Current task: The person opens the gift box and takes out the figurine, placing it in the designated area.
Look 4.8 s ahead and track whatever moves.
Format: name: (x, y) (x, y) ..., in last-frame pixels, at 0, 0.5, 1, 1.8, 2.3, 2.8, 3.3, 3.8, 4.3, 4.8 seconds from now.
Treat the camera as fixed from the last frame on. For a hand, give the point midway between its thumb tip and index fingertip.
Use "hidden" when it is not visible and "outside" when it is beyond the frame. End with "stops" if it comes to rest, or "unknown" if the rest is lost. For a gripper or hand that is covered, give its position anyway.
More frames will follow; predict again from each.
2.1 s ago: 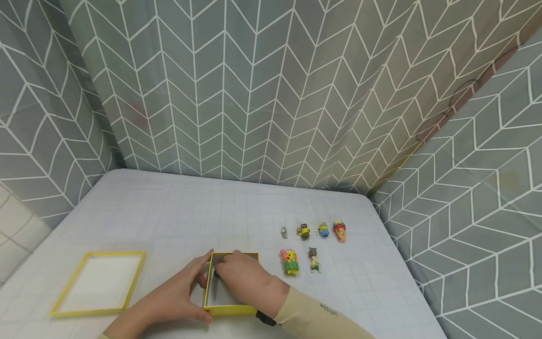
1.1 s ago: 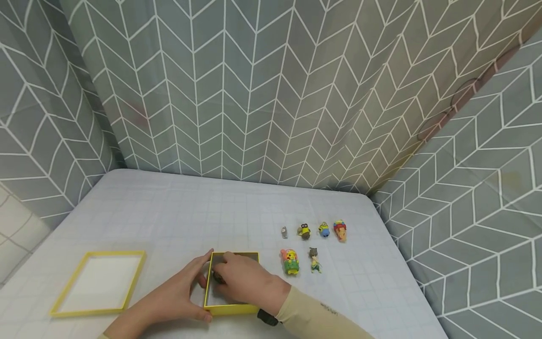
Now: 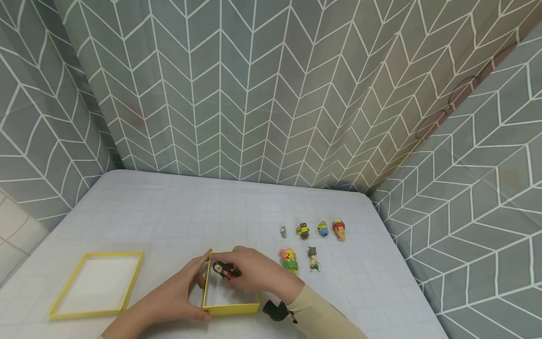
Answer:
long dark-haired girl figurine: (226, 270) (226, 260) (233, 258) (235, 250) (261, 241) (295, 237) (322, 239) (334, 247) (333, 253) (333, 252)
right hand: (213, 277) (215, 264) (223, 260) (229, 251) (258, 243) (293, 240) (322, 241) (334, 249) (333, 255) (335, 256)

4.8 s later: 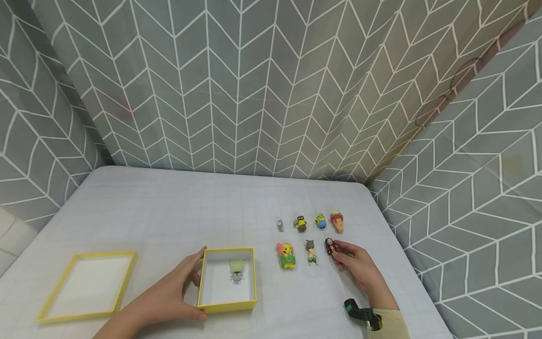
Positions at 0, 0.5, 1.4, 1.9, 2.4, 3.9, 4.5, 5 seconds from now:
pale cream-headed figurine: (236, 271) (236, 271) (236, 271) (236, 271) hidden hidden hidden (221, 276)
right hand: (333, 250) (340, 242) (272, 238) (228, 264) (220, 284) (226, 289) (218, 299) (211, 281)

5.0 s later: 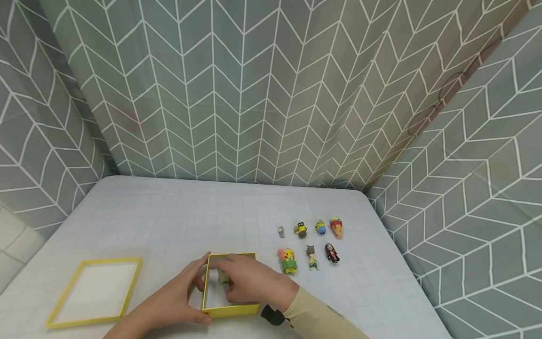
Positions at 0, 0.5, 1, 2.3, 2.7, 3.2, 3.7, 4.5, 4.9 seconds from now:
pale cream-headed figurine: (224, 279) (224, 269) (226, 257) (249, 241) (282, 236) (317, 235) (344, 238) (348, 250) (348, 250)
right hand: (214, 283) (218, 275) (219, 263) (248, 242) (281, 238) (316, 238) (345, 241) (352, 252) (354, 254)

